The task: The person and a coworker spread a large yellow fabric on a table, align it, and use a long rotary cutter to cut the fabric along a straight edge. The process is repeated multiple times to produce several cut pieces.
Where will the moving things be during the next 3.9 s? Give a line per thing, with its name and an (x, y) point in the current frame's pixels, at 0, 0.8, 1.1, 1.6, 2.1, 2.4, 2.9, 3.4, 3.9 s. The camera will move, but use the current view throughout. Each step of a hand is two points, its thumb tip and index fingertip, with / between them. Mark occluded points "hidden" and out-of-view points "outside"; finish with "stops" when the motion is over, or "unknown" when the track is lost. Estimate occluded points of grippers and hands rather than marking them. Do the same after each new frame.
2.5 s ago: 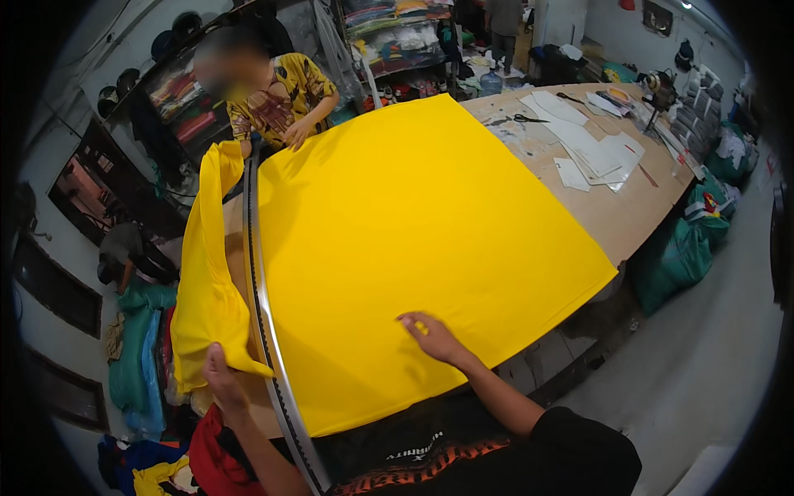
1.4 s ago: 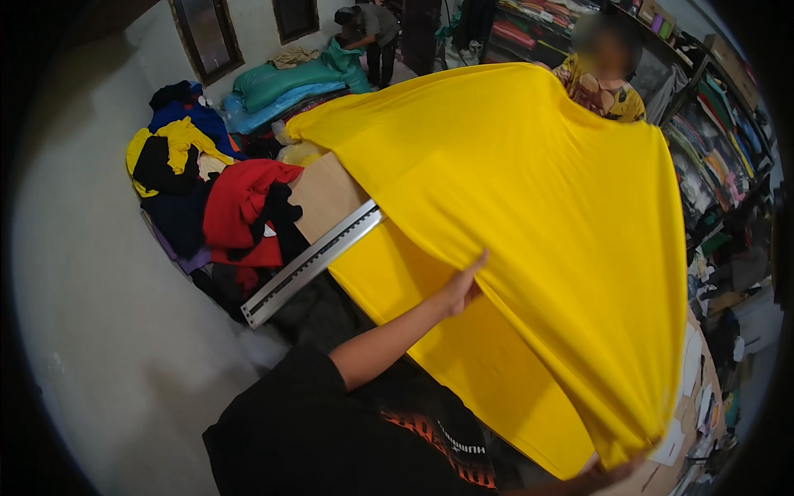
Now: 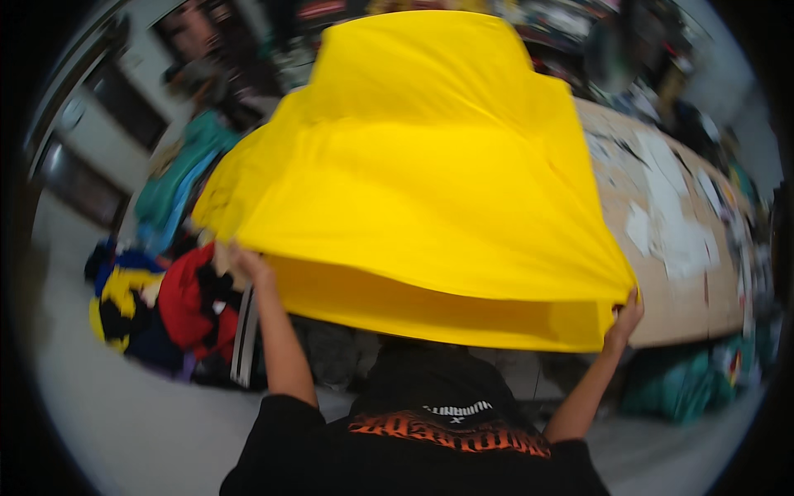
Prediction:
large yellow fabric: (416, 186) (432, 211) (415, 200) (401, 202) stops
left hand: (234, 239)/(241, 231) (211, 264)/(217, 256) (274, 273)/(274, 275) (314, 279)/(314, 284) stops
right hand: (631, 291)/(623, 287) (589, 321)/(583, 321) (561, 334)/(557, 334) (555, 323)/(561, 323) stops

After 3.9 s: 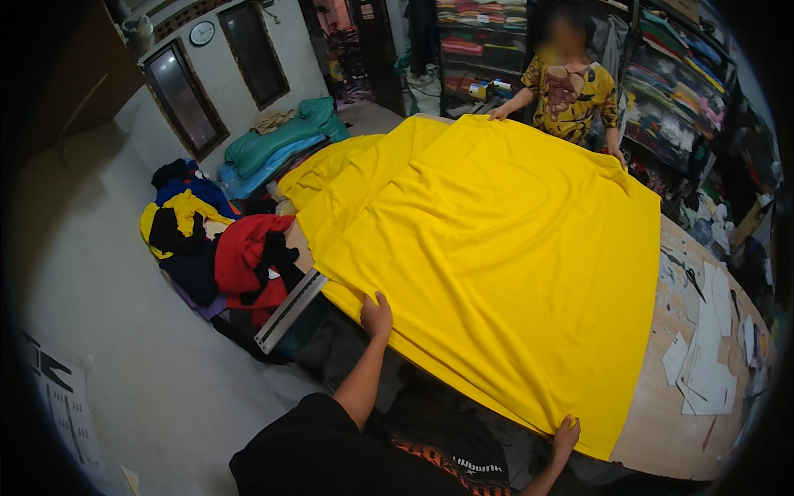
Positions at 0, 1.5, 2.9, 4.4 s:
large yellow fabric: (484, 258) (485, 252) (505, 256) (493, 259)
left hand: (380, 292)/(375, 296) (379, 292)/(375, 297) (317, 260)/(327, 261) (308, 277)/(319, 280)
right hand: (569, 417)/(573, 419) (572, 415)/(579, 417) (586, 416)/(580, 423) (587, 406)/(585, 409)

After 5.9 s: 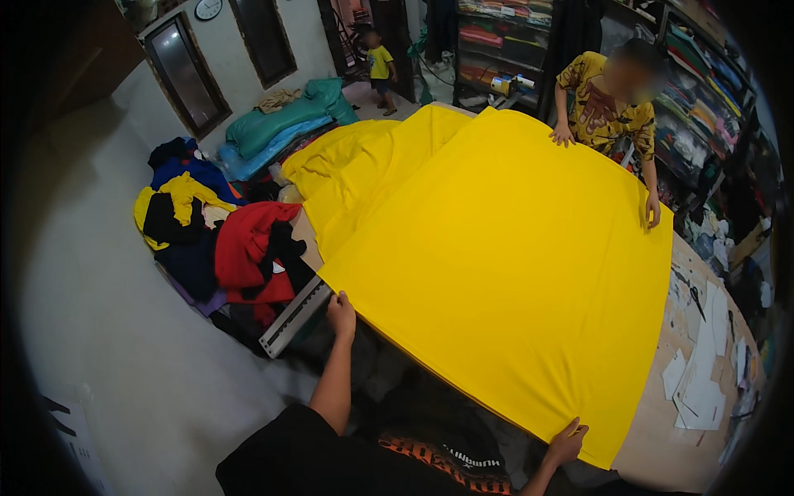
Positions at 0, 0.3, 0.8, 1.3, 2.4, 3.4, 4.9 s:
large yellow fabric: (490, 260) (491, 265) (493, 265) (505, 267) (487, 251) stops
left hand: (342, 290)/(345, 298) (365, 309)/(364, 317) (360, 316)/(352, 315) (385, 311)/(376, 299) (436, 312)/(423, 291) (375, 255)/(362, 241) (354, 252)/(350, 253)
right hand: (579, 419)/(577, 431) (580, 419)/(575, 430) (580, 423)/(574, 430) (593, 416)/(597, 413) (560, 400)/(576, 386) (572, 403)/(588, 403) (574, 409)/(590, 411)

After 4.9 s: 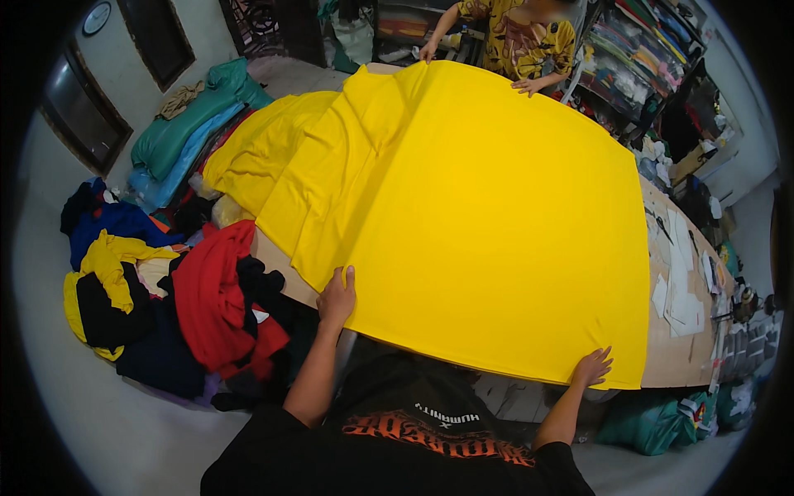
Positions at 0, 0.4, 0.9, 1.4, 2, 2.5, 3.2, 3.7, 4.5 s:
left hand: (353, 271)/(341, 270) (347, 272)/(338, 269) (464, 281)/(459, 258) (475, 302)/(475, 275) (470, 304)/(469, 278) (472, 302)/(471, 278) (472, 302)/(471, 279) (467, 300)/(468, 278) (445, 287)/(441, 264)
right hand: (599, 350)/(611, 348) (596, 382)/(606, 384) (503, 394)/(499, 392) (490, 394)/(490, 389) (479, 409)/(476, 407) (481, 411)/(481, 403) (490, 394)/(485, 392) (480, 412)/(478, 411) (483, 397)/(479, 396)

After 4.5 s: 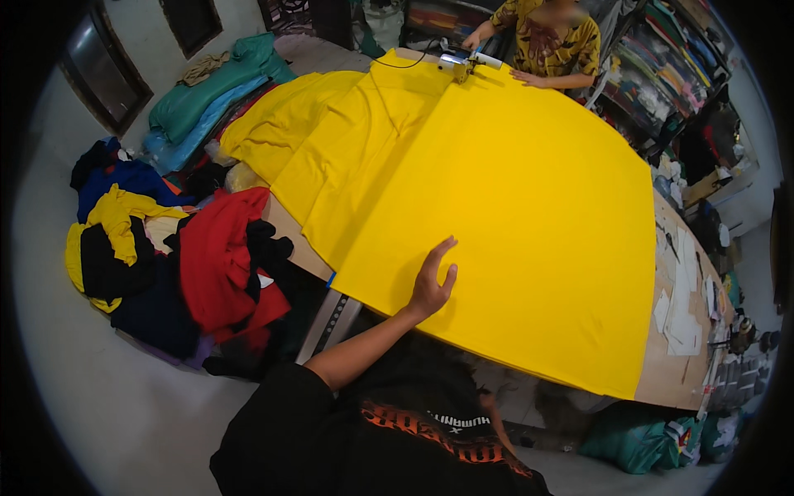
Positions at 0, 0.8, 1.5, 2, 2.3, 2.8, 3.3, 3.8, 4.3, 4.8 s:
large yellow fabric: (471, 211) (471, 211) (471, 211) (471, 211) (471, 211) (471, 211) (471, 211) (471, 211) (358, 134) (415, 121)
long metal cutter guide rail: (330, 325) (330, 325) (330, 325) (405, 180) (395, 186) (395, 185) (406, 184) (415, 179) (346, 326) (346, 326)
electric rotary fabric cutter: (458, 63) (339, 248) (416, 128) (521, 31) (521, 31) (521, 31) (521, 31) (521, 31) hidden hidden
left hand: (456, 267)/(454, 244) (352, 294)/(335, 283) (440, 187)/(453, 189) (363, 274)/(365, 270) (299, 337)/(299, 334) (301, 318)/(300, 340) (293, 314)/(292, 343) (307, 305)/(301, 320) (338, 242)/(330, 249) (416, 237)/(417, 246)
right hand: (476, 390)/(473, 389) (486, 388)/(482, 388) (477, 394)/(471, 393) (520, 436)/(515, 432) (606, 387)/(607, 379) (390, 259)/(406, 237) (360, 286)/(363, 261) (487, 292)/(500, 278) (485, 302)/(505, 283) (479, 282)/(461, 283)

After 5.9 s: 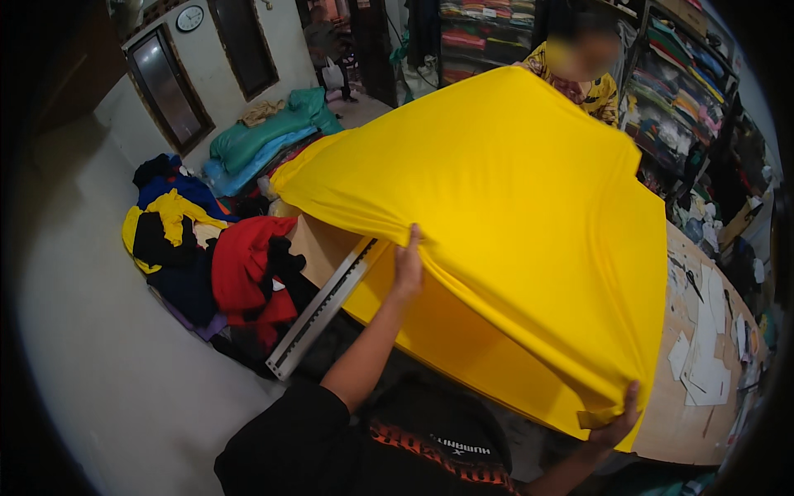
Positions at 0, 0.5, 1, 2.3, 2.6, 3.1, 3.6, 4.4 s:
large yellow fabric: (496, 198) (548, 246) (548, 275) (598, 316) (580, 286) (543, 277) (617, 316) (598, 316)
left hand: (417, 227)/(428, 229) (482, 297)/(482, 293) (421, 315)/(419, 312) (385, 299)/(388, 300) (385, 294)/(389, 299) (393, 293)/(396, 303) (354, 280)/(363, 275) (367, 308)/(367, 313)
right hand: (638, 384)/(635, 369) (636, 419)/(636, 414) (596, 436)/(611, 428) (604, 437)/(612, 433) (624, 443)/(622, 443) (625, 440)/(622, 439) (687, 440)/(685, 435) (626, 449)/(622, 451)

